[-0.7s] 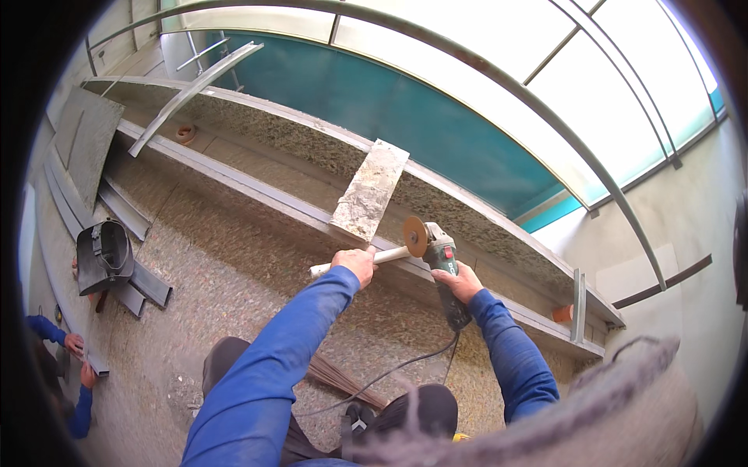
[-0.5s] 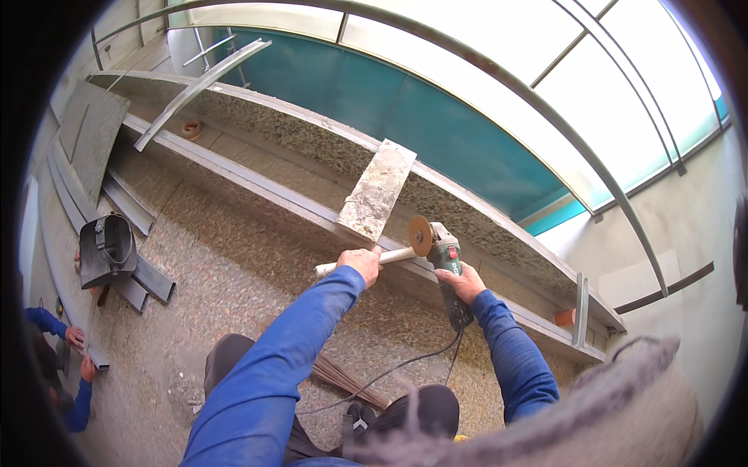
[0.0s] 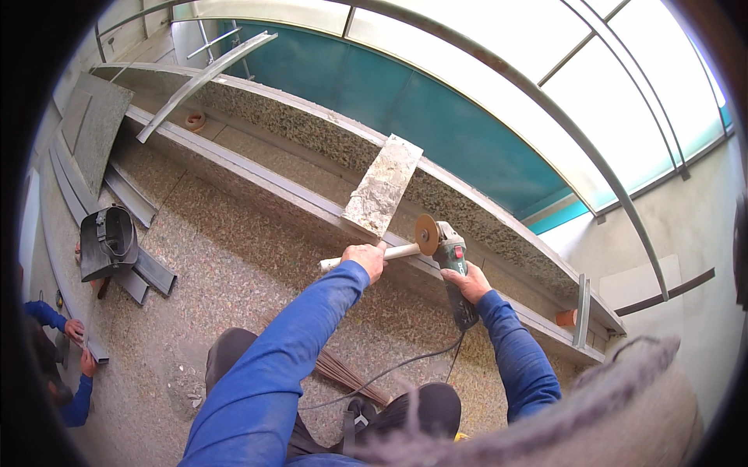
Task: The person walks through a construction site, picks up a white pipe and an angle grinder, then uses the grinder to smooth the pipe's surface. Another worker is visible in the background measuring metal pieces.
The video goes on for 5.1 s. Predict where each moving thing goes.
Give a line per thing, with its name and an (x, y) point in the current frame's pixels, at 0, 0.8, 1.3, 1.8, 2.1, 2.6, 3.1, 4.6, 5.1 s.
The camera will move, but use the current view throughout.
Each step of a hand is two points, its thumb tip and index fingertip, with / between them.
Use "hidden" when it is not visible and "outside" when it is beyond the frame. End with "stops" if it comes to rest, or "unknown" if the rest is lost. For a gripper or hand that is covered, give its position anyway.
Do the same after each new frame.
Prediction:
white plastic pipe: (372, 256) (372, 258) (373, 258) (372, 258) (372, 258) (372, 259) (387, 259) (371, 269) (348, 290)
green angle grinder: (451, 263) (452, 264) (451, 262) (452, 263) (452, 263) (452, 264) (474, 260) hidden (459, 263)
left hand: (385, 263)/(375, 253) (373, 260)/(375, 254) (374, 259)/(376, 254) (374, 259)/(376, 254) (375, 259)/(375, 254) (375, 258)/(376, 254) (387, 270)/(374, 263) (380, 298)/(370, 290) (362, 278)/(357, 285)

